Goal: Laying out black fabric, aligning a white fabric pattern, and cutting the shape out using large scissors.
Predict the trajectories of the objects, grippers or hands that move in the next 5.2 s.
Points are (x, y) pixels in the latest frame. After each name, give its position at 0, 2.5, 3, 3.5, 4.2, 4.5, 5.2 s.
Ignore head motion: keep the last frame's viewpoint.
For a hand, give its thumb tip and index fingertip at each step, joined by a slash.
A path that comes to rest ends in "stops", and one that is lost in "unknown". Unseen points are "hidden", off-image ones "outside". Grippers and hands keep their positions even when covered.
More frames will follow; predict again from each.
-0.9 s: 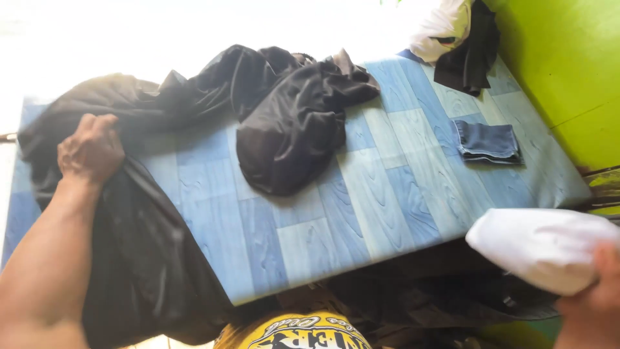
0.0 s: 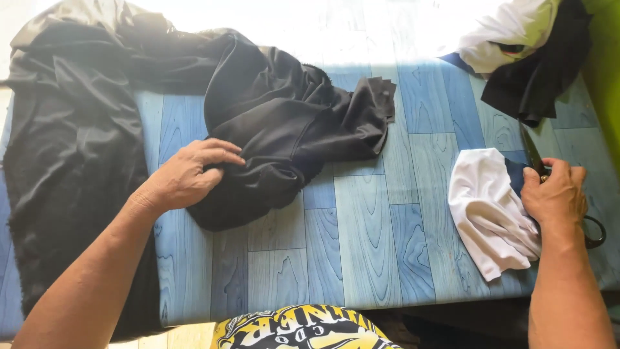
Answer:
black satin fabric: (228, 121) (223, 57) (150, 36) (187, 160) (245, 144) (231, 134) (223, 142)
large black scissors: (541, 173) (545, 187) stops
right hand: (529, 170)/(546, 164) outside outside (416, 196)/(395, 179) (394, 216)/(383, 203) (400, 176)/(397, 168) (418, 182)/(435, 173)

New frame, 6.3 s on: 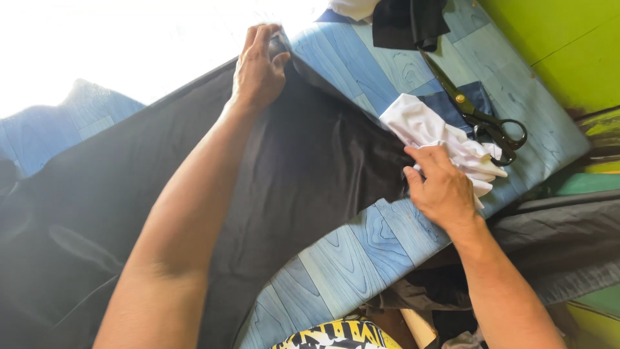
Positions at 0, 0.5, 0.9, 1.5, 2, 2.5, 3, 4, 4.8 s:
black satin fabric: (232, 204) (179, 215) (192, 248) (135, 260) (157, 298) (161, 254) (168, 255) (117, 341) (117, 341)
white fabric pattern piece: (446, 143) (435, 135) (438, 154) (438, 154) (438, 154) (438, 154) (438, 154) (507, 126) (324, 204)
left hand: (282, 58)/(280, 41) (142, 229)/(134, 188) (190, 208)/(189, 171) outside/(198, 335) (165, 273)/(161, 258) (215, 295)/(212, 261) (233, 341)/(235, 301) (478, 237)/(506, 178) (360, 160)/(293, 167)
right hand: (406, 171)/(406, 151) (425, 153)/(413, 138) (393, 214)/(389, 202) (381, 220)/(374, 202) (385, 232)/(385, 214) (413, 235)/(413, 228) (420, 222)/(417, 212) (595, 13)/(580, 41) (384, 162)/(383, 140)

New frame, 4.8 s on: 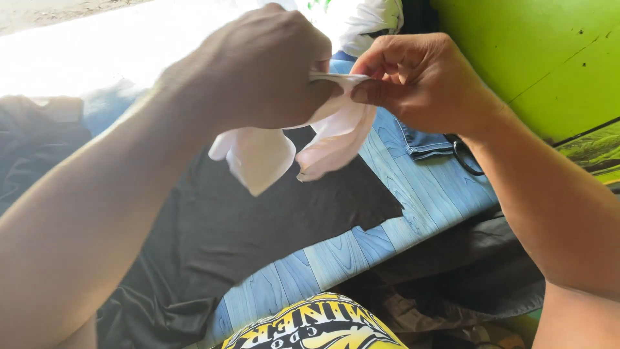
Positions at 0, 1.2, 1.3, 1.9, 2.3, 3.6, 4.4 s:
white fabric pattern piece: (315, 131) (299, 122) (298, 122) (296, 87) (256, 104) (205, 40) (247, 166)
left hand: (335, 87)/(296, 92) (276, 43)/(268, 67) (281, 38)/(266, 63) (210, 20)/(237, 15) outside/(197, 22) (74, 72)/(61, 81) (190, 243)/(194, 249)
right hand: (351, 93)/(350, 80) (337, 65)/(331, 76) (336, 68)/(334, 74) (323, 28)/(326, 21) (286, 39)/outside outside/(357, 4) (333, 176)/(327, 184)

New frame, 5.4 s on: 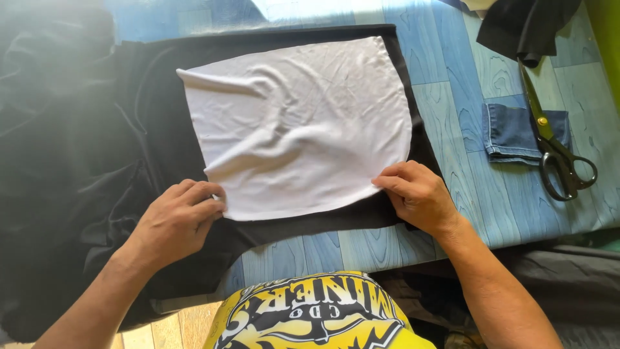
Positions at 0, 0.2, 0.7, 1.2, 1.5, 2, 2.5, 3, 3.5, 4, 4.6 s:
white fabric pattern piece: (300, 128) (300, 127) (326, 128) (324, 133) (324, 132) (329, 129) (327, 132) (318, 119) (324, 123) (322, 126) (319, 129)
left hand: (219, 208)/(222, 212) (209, 190)/(212, 182) (209, 71)/(213, 71) (222, 69)/(220, 73) (222, 60)/(221, 53) (224, 52)/(223, 44) (222, 57)/(224, 39) (306, 185)/(315, 143) (298, 226)/(310, 187) (274, 248)/(285, 213) (245, 228)/(250, 208)
right hand: (384, 178)/(377, 183) (397, 180)/(393, 174) (425, 172)/(427, 158) (411, 51)/(407, 45) (403, 46)/(406, 49) (417, 43)/(423, 48) (411, 48)/(418, 39) (391, 126)/(400, 81) (406, 125)/(410, 75) (402, 121)/(411, 86) (391, 131)/(396, 79)

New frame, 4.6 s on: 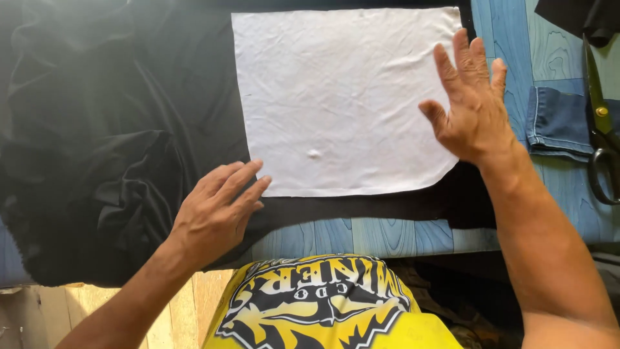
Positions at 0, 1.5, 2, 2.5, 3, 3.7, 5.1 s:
white fabric pattern piece: (344, 102) (349, 111) (353, 109) (358, 113) (349, 111) (351, 111) (350, 103)
left hand: (258, 199)/(265, 180) (257, 190)/(256, 192) (258, 193)/(257, 196) (284, 92)/(291, 75) (314, 73)/(305, 33) (314, 72)/(304, 29) (331, 214)/(342, 165)
right hand: (425, 108)/(438, 49) (442, 172)/(437, 173) (445, 176)/(442, 179) (422, 134)/(426, 95) (409, 82)/(431, 37) (430, 61)/(457, 1) (493, 168)/(513, 129)

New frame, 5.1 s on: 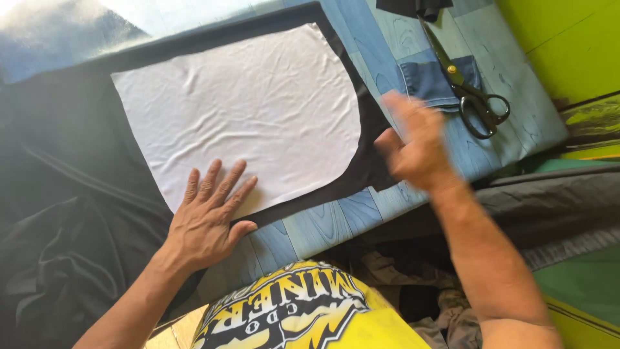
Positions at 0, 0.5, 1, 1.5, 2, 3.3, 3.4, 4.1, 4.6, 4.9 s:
black satin fabric: (111, 179) (111, 179) (111, 179) (111, 179) (76, 192) (47, 183) (44, 182) (39, 174) (42, 169) (44, 172)
large black scissors: (459, 82) (467, 79) (464, 80) (460, 94) (344, 290) (233, 295) (224, 292) (201, 261) (171, 235) (168, 228)
left hand: (258, 225)/(254, 177) (200, 247)/(191, 199) (191, 258)/(173, 218) (177, 268)/(175, 251) (159, 272)/(160, 247) (151, 280)/(152, 247) stops
right hand: (379, 137)/(382, 100) (478, 107)/(493, 87) (490, 98)/(483, 90) (482, 121)/(483, 109) outside/(362, 315) outside/(249, 348) (222, 347)/(243, 343) (196, 306)/(223, 311) (170, 275)/(193, 287) (166, 266)/(195, 286)

